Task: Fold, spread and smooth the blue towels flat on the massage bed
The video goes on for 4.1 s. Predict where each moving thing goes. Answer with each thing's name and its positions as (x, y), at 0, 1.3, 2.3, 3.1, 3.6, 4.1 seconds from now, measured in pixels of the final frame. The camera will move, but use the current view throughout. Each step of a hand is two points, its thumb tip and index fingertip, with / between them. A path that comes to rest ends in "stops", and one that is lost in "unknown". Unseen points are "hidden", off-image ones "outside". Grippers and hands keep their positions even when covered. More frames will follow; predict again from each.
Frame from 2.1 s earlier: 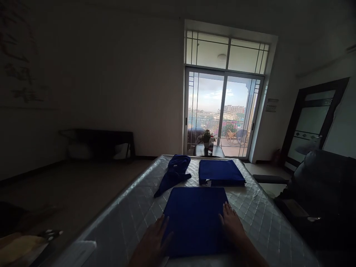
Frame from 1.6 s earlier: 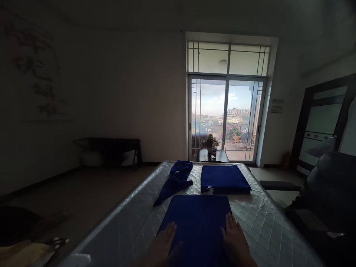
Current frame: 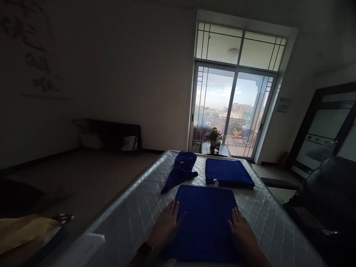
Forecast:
left hand: (185, 214)/(177, 202) (185, 211)/(179, 200) (189, 193)/(183, 187) (189, 194)/(183, 187) (222, 201)/(218, 192) (207, 206)/(209, 196)
right hand: (229, 221)/(233, 211) (226, 198)/(227, 190) (228, 198)/(228, 190) (226, 208)/(228, 199) stops

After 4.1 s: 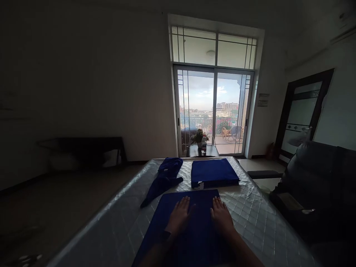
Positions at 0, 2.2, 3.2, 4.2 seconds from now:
right hand: (212, 209)/(214, 199) (211, 198)/(212, 190) (210, 198)/(212, 190) (211, 215)/(212, 203)

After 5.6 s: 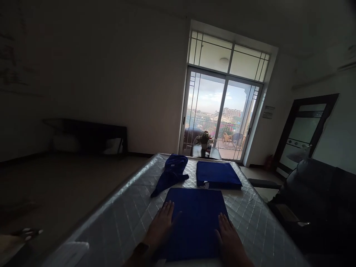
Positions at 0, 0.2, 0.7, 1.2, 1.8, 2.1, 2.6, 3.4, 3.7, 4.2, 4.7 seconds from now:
left hand: (179, 215)/(175, 204) (178, 215)/(176, 204) (224, 254)/(222, 228) (171, 248)/(166, 227) (203, 251)/(198, 228) (226, 253)/(222, 230) (173, 250)/(169, 227) (174, 250)/(168, 228) (173, 250)/(166, 227) (210, 243)/(205, 221) (196, 223)/(191, 210)
right hand: (216, 229)/(218, 215) (218, 230)/(220, 217) (220, 234)/(217, 221) (221, 232)/(219, 219) (223, 254)/(225, 234) (223, 252)/(222, 235) (222, 253)/(223, 235) (220, 241)/(221, 226) (217, 224)/(220, 213) stops

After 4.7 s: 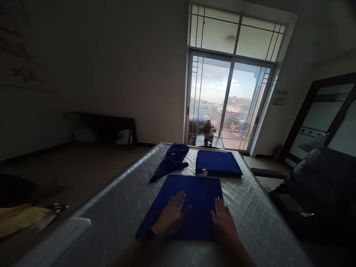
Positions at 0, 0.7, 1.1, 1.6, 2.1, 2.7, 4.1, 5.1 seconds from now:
left hand: (188, 208)/(185, 195) (167, 202)/(163, 192) (169, 202)/(163, 192) (171, 203)/(170, 192) (208, 192)/(203, 186) (175, 187)/(168, 179) (196, 183)/(192, 177) unknown
right hand: (212, 211)/(215, 200) (210, 212)/(214, 201) (210, 195)/(213, 187) (211, 194)/(214, 187) (213, 196)/(215, 187) (211, 195)/(215, 187) (212, 186)/(214, 179) unknown

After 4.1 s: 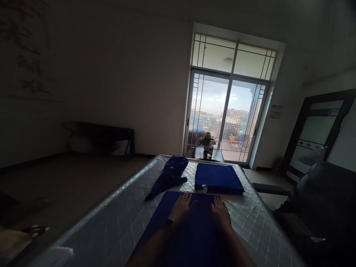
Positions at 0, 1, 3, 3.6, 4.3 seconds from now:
blue towel: (189, 227) hidden (198, 255) (218, 177) (219, 176)

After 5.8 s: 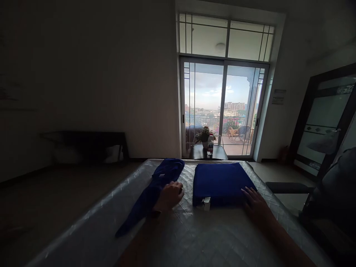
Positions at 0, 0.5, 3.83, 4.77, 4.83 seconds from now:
blue towel: (157, 188) hidden outside outside outside

